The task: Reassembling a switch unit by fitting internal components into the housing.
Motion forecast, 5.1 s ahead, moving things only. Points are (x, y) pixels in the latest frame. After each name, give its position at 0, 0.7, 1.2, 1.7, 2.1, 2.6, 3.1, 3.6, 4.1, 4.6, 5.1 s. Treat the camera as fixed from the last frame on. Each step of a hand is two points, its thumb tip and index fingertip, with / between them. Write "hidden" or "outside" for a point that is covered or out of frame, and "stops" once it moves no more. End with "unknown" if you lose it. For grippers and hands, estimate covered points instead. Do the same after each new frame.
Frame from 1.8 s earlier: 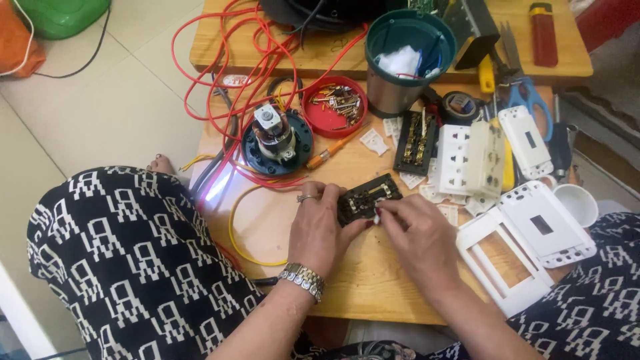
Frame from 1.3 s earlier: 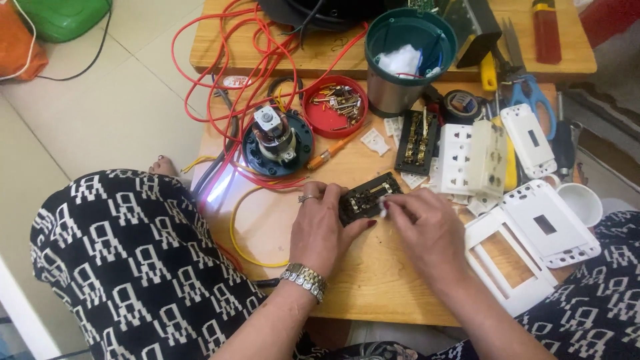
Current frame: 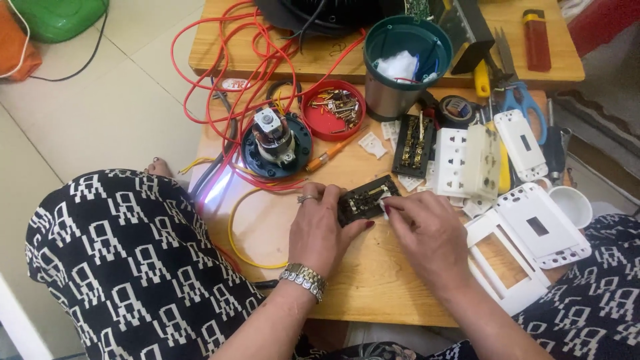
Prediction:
right hand: (392, 210)/(387, 203) (384, 222)/(388, 198) (394, 222)/(383, 201) (382, 236)/(388, 196) (379, 228)/(377, 205) (385, 205)/(382, 200) (387, 202)/(386, 201) (387, 198)/(383, 191) (384, 203)/(386, 201) stops

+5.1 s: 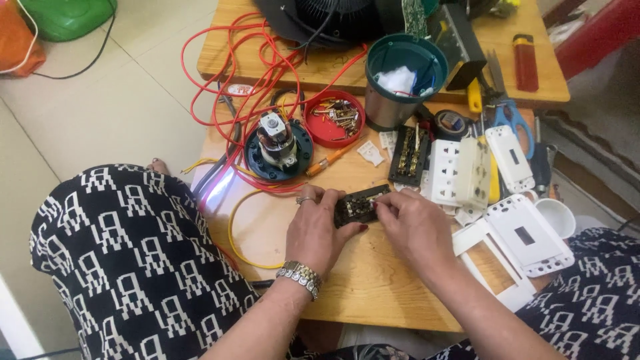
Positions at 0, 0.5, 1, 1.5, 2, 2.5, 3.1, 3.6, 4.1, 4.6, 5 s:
small white piece: (374, 203) (372, 204) (403, 193) (374, 197) (371, 199) (370, 197) (371, 193) (370, 195) (372, 197) stops
right hand: (379, 207)/(379, 206) (376, 207)/(376, 209) (412, 198)/(404, 195) (386, 197)/(382, 192) (379, 202)/(377, 197) stops

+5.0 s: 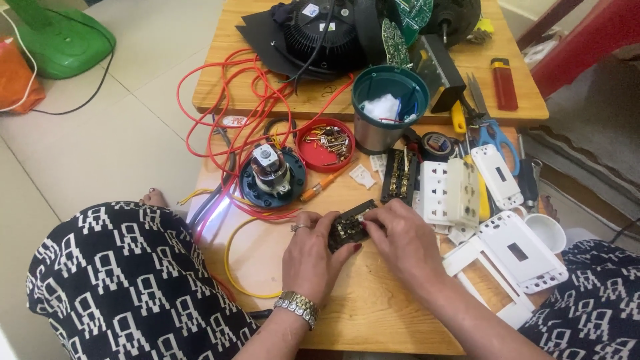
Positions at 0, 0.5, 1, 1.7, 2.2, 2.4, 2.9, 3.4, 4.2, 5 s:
small white piece: (363, 221) (364, 224) (365, 229) (355, 239) (362, 233) (360, 236) (357, 236) (373, 226) (371, 235) (366, 227)
right hand: (372, 224)/(368, 218) (373, 225)/(371, 220) (371, 235)/(369, 229) (362, 249)/(361, 245) (372, 235)/(370, 234) (370, 241)/(366, 238) (367, 239)/(364, 236) (380, 227)/(379, 226) (376, 236)/(375, 240) (373, 232)/(373, 230)

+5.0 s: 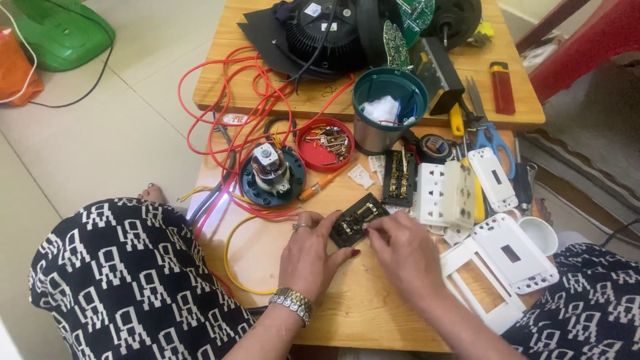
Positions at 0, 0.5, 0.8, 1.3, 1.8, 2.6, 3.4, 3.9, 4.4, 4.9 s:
black switch housing with brass contacts: (358, 220) (357, 220) (356, 220) (357, 220) (357, 220) (346, 212) (352, 217) stops
small white piece: (366, 226) (376, 221) (375, 221) (365, 229) (367, 225) (382, 216) (367, 206) stops
left hand: (354, 253)/(336, 214) (352, 254)/(337, 215) (352, 254)/(335, 216) (353, 253)/(335, 215) (352, 254)/(335, 216) (350, 241)/(322, 213) (359, 248)/(337, 197) stops
right hand: (373, 231)/(373, 229) (383, 222)/(382, 219) (381, 223)/(381, 220) (372, 234)/(371, 231) (374, 229)/(372, 228) (390, 219)/(384, 211) (374, 207)/(369, 200) (370, 206)/(367, 200) (370, 208)/(365, 204) (372, 210)/(366, 206)

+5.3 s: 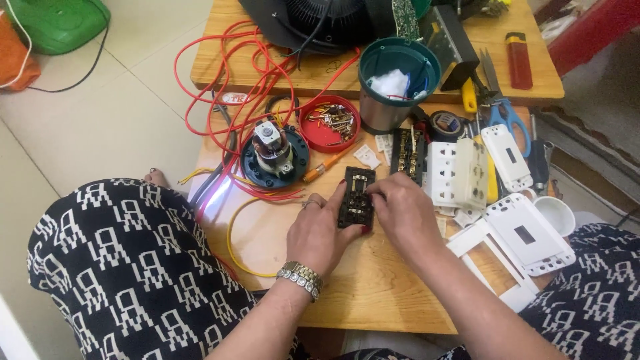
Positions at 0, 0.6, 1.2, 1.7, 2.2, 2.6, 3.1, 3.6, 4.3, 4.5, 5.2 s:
black switch housing with brass contacts: (357, 198) (358, 199) (357, 199) (357, 199) (355, 197) (357, 193) (355, 191) (354, 191) (355, 195) (354, 194) (340, 206)
small white piece: (368, 194) (370, 186) (370, 192) (370, 194) (371, 214) (372, 197) (372, 207) (375, 218) (386, 207) (379, 214) (382, 200)
left hand: (364, 230)/(341, 183) (363, 231)/(342, 183) (363, 231)/(342, 183) (364, 231)/(342, 184) (363, 229)/(339, 181) (359, 228)/(339, 181) (359, 222)/(336, 182) (359, 223)/(336, 183) (355, 232)/(369, 176) (360, 232)/(367, 191) (357, 227)/(349, 191)
right hand: (377, 198)/(371, 193) (378, 187)/(374, 184) (379, 197)/(374, 195) (379, 197)/(374, 196) (374, 218)/(375, 215) (378, 200)/(375, 198) (376, 210)/(376, 209) (382, 226)/(379, 223) (390, 212)/(391, 207) (384, 220)/(386, 213) (388, 206)/(385, 197)

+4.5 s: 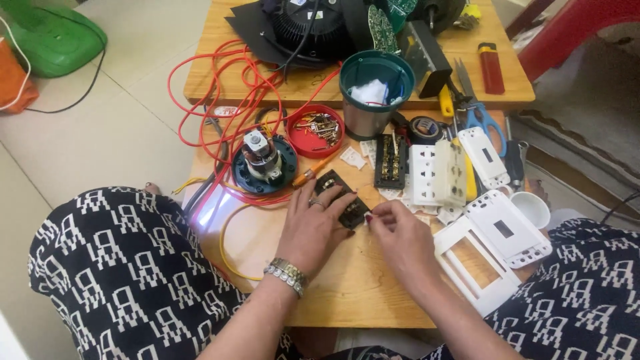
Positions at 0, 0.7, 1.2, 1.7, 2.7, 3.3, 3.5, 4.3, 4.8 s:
black switch housing with brass contacts: (342, 199) (330, 211) stops
small white piece: (367, 217) (369, 203) (356, 213) (357, 216) (358, 217) (354, 204) (355, 213) (354, 206) (354, 206)
left hand: (349, 234)/(354, 195) (347, 231)/(338, 197) stops
right hand: (372, 222)/(373, 216) (375, 208)/(372, 201) (362, 216)/(359, 212) (363, 221)/(359, 216) (365, 218)/(364, 215) (361, 205)/(357, 204) (360, 215)/(360, 213) (359, 205)/(357, 205) (359, 208)/(359, 208)

